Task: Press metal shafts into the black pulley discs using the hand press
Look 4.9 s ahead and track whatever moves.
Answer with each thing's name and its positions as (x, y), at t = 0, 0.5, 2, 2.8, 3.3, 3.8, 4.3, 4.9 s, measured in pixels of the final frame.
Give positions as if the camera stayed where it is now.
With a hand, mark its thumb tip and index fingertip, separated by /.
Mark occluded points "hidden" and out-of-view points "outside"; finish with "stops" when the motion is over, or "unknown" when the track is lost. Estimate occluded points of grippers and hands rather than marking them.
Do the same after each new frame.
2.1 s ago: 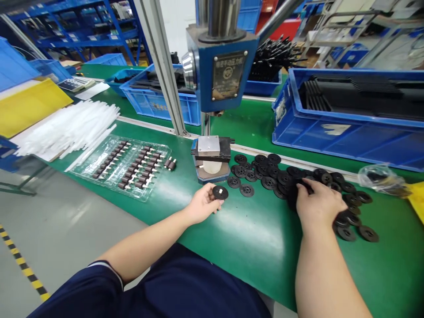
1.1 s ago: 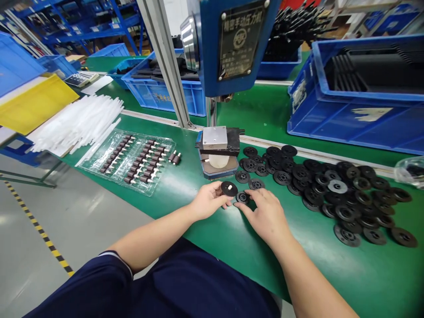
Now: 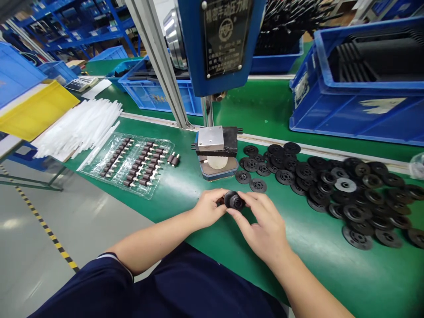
black pulley disc with shaft: (229, 199) (228, 200) (225, 196) (226, 199) (227, 198) (230, 190) (218, 188) (200, 120)
black pulley disc: (235, 201) (234, 202) (230, 198) (231, 202) (233, 201) (233, 184) (225, 198) (205, 133)
left hand: (232, 206)/(237, 197) (232, 205)/(240, 196) (234, 203)/(237, 191) (232, 203)/(237, 196) (234, 205)/(234, 197) (235, 198)/(225, 190) (228, 194)/(221, 185) (212, 123)/(211, 116)
right hand: (235, 209)/(239, 192) (232, 209)/(236, 194) (244, 196)/(242, 189) (241, 196)/(240, 194) (241, 197)/(240, 194) (241, 196)/(240, 194) (244, 192)/(242, 191) (236, 174)/(247, 155)

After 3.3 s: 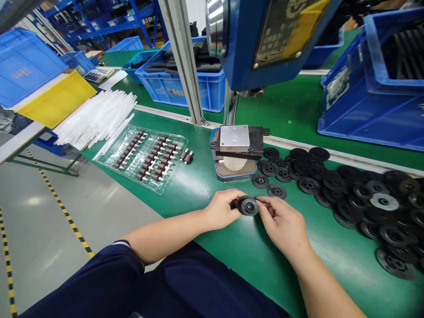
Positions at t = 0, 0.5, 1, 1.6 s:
black pulley disc with shaft: (242, 203) (246, 195) (237, 194) (227, 119)
black pulley disc: (249, 207) (251, 189) (245, 205) (231, 134)
left hand: (250, 211)/(250, 202) (253, 205)/(241, 194) (250, 202)/(240, 190) (242, 123)/(239, 114)
right hand: (258, 203)/(256, 200) (258, 203)/(256, 200) (262, 198)/(259, 196) (261, 181)/(276, 161)

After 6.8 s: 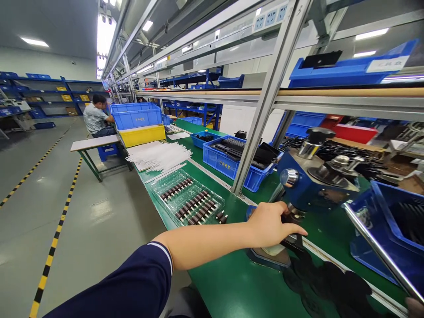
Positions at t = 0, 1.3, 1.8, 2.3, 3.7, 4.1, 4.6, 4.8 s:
black pulley disc with shaft: hidden (290, 220) (289, 222) (305, 283) (297, 292) (302, 306) (306, 306) (304, 302)
black pulley disc: hidden hidden hidden (320, 304) (300, 298) (307, 311) (311, 313) (309, 308)
press lever with red knob: hidden hidden (384, 271) (375, 182) stops
left hand: (313, 233)/(292, 222) (312, 235)/(288, 223) (310, 236)/(291, 224) (332, 297)/(313, 281) (297, 301)/(302, 309) (295, 307)/(308, 310) (299, 308)/outside (299, 307)/(303, 313)

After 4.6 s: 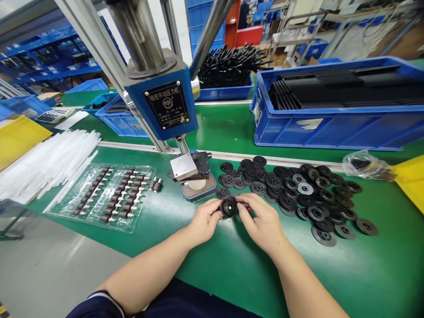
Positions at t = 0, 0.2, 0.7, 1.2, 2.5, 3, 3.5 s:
black pulley disc with shaft: (227, 206) (225, 204) (226, 204) (226, 202) (256, 192) hidden hidden
black pulley disc: (230, 208) (228, 206) (229, 203) (234, 200) (257, 194) hidden hidden
left hand: (224, 211)/(227, 215) (223, 210)/(228, 210) (227, 212)/(227, 206) (228, 212)/(225, 204) (231, 219)/(227, 203) (230, 220)/(230, 213) (205, 217)/(203, 213)
right hand: (239, 207)/(235, 200) (226, 217)/(227, 197) (228, 211)/(232, 189) (242, 200)/(245, 188) (255, 201)/(261, 186) unknown

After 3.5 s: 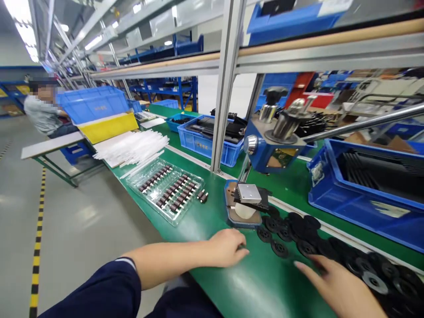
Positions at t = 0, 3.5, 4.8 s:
metal shaft with brown sleeve: (204, 198) (228, 221) (255, 243)
black pulley disc: hidden (287, 251) (261, 243)
left hand: (247, 251)/(244, 246) (237, 231)/(233, 226) (263, 255)/(255, 252)
right hand: (291, 259)/(300, 256) (282, 248)/(284, 245) (276, 260)/(266, 239)

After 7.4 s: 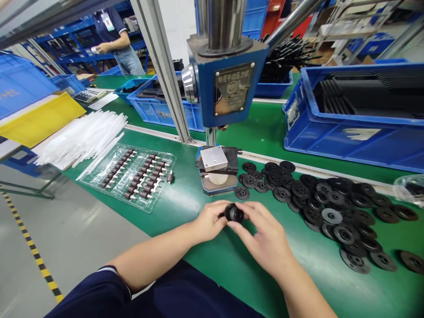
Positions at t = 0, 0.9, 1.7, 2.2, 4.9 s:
metal shaft with brown sleeve: (227, 212) (225, 214) (233, 208) (185, 154) hidden
black pulley disc: (231, 212) (228, 213) (235, 210) (192, 162) (214, 138)
black pulley disc: (237, 215) (231, 215) (240, 206) (197, 169) (216, 143)
left hand: (232, 217)/(240, 211) (232, 218)/(241, 213) (239, 219)/(228, 210) (195, 160)/(194, 154) (231, 145)/(225, 141)
right hand: (237, 221)/(237, 205) (230, 222)/(233, 208) (256, 201)/(248, 203) (251, 200)/(248, 199) unknown

